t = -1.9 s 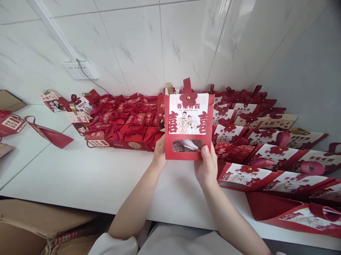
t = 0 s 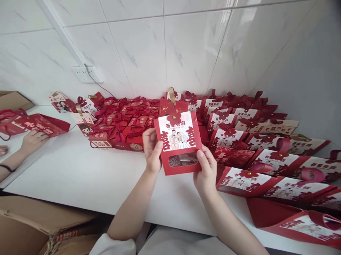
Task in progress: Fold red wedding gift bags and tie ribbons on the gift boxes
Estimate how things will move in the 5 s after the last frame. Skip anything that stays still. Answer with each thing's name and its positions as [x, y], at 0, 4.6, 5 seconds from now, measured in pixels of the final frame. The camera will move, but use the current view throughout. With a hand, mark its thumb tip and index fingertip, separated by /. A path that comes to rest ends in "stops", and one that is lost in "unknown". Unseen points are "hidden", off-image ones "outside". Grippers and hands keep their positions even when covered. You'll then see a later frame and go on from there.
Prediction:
red bride-and-groom gift bag with gold handle: [173, 110] [173, 110] [177, 116]
left hand: [161, 142]/[157, 130] [138, 140]/[132, 133] [187, 129]/[167, 109]
right hand: [199, 152]/[194, 145] [178, 181]/[175, 186] [185, 172]/[181, 174]

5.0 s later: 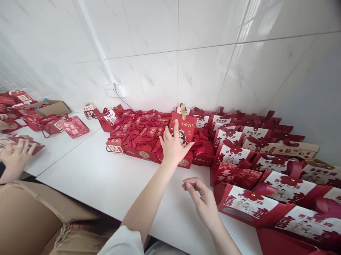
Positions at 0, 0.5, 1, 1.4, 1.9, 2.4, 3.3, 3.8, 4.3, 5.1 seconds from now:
red bride-and-groom gift bag with gold handle: [183, 129] [168, 139] [187, 146] [188, 146] [183, 147] [184, 138] [186, 142] [170, 143] [182, 139] [183, 141]
left hand: [193, 142]/[176, 122] [162, 142]/[160, 128] [192, 180]/[181, 142] [192, 174]/[179, 141] [179, 160]/[177, 141] [167, 145]/[186, 145] [170, 147]/[180, 144] [159, 143]/[172, 142] [169, 150]/[169, 142] [177, 157]/[175, 140]
right hand: [187, 182]/[183, 185] [190, 172]/[192, 161] [194, 163]/[198, 147] [194, 163]/[198, 147] [186, 169]/[193, 148] [198, 162]/[198, 148] [193, 168]/[192, 160] [186, 171]/[188, 160] [185, 166]/[192, 149] [188, 163]/[198, 147]

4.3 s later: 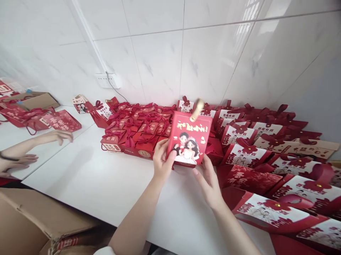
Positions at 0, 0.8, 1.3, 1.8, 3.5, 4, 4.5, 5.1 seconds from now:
red bride-and-groom gift bag with gold handle: [189, 138] [190, 140] [192, 142] [189, 139] [196, 157] [194, 140] [196, 139] [195, 142]
left hand: [174, 151]/[173, 141] [183, 158]/[179, 138] [188, 161]/[180, 142] [173, 155]/[170, 138] [167, 158]/[175, 151] [185, 158]/[185, 147] [188, 159]/[184, 145] [180, 154]/[183, 144]
right hand: [194, 169]/[201, 149] [195, 164]/[207, 147] [199, 168]/[211, 150] [206, 176]/[204, 159] unknown

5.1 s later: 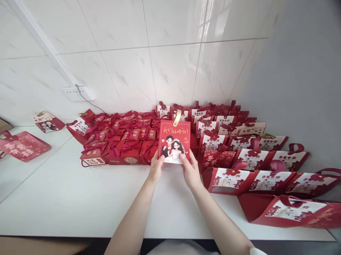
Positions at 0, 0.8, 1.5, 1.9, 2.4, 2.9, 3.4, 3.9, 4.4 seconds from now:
red bride-and-groom gift bag with gold handle: [175, 142] [176, 138] [177, 138] [183, 138] [180, 141] [177, 141] [177, 142] [169, 147] [170, 147]
left hand: [163, 155]/[166, 146] [163, 156]/[165, 144] [166, 156]/[168, 145] [171, 159]/[170, 146] [166, 153]/[167, 146] [165, 152]/[166, 150] [161, 151]/[162, 150] [169, 126]/[166, 130] [168, 124]/[166, 126]
right hand: [181, 154]/[182, 142] [188, 156]/[186, 145] [191, 155]/[189, 146] [193, 155]/[192, 144] [187, 158]/[189, 150] [186, 156]/[188, 146] [186, 156]/[188, 148] [182, 161]/[183, 152] [183, 158]/[184, 150]

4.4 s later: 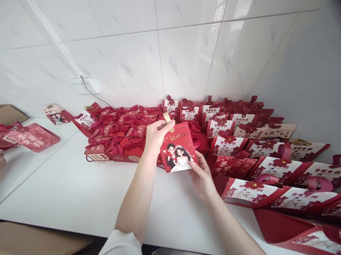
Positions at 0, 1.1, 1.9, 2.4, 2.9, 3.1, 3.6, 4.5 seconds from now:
red bride-and-groom gift bag with gold handle: [177, 147] [184, 142] [169, 147] [174, 147] [181, 146] [182, 145] [193, 142] [199, 143]
left hand: [176, 121]/[174, 123] [163, 131]/[156, 118] [150, 153]/[168, 148] [163, 152]/[175, 151] [164, 163]/[165, 145] [175, 169]/[163, 145] [172, 165]/[169, 152] [175, 165]/[174, 162]
right hand: [191, 161]/[193, 151] [195, 165]/[205, 150] [187, 172]/[200, 151] [187, 163]/[187, 150] [192, 163]/[191, 150] [194, 161]/[193, 149] [204, 161]/[204, 149] [206, 163]/[210, 151]

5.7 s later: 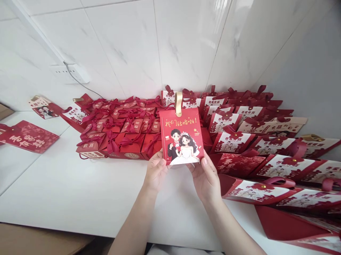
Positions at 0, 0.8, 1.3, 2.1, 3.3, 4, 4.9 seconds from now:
red bride-and-groom gift bag with gold handle: [182, 136] [182, 136] [182, 137] [184, 136] [182, 139] [180, 148] [169, 138]
left hand: [164, 158]/[167, 153] [163, 158]/[165, 155] [163, 160]/[165, 155] [167, 158]/[166, 164] [169, 159]/[165, 168] [167, 169]/[179, 154] [150, 153]/[176, 144]
right hand: [202, 157]/[199, 146] [202, 158]/[200, 146] [201, 160]/[199, 149] [202, 162]/[202, 150] [199, 163]/[199, 153] [177, 184]/[208, 175] [190, 173]/[194, 154]

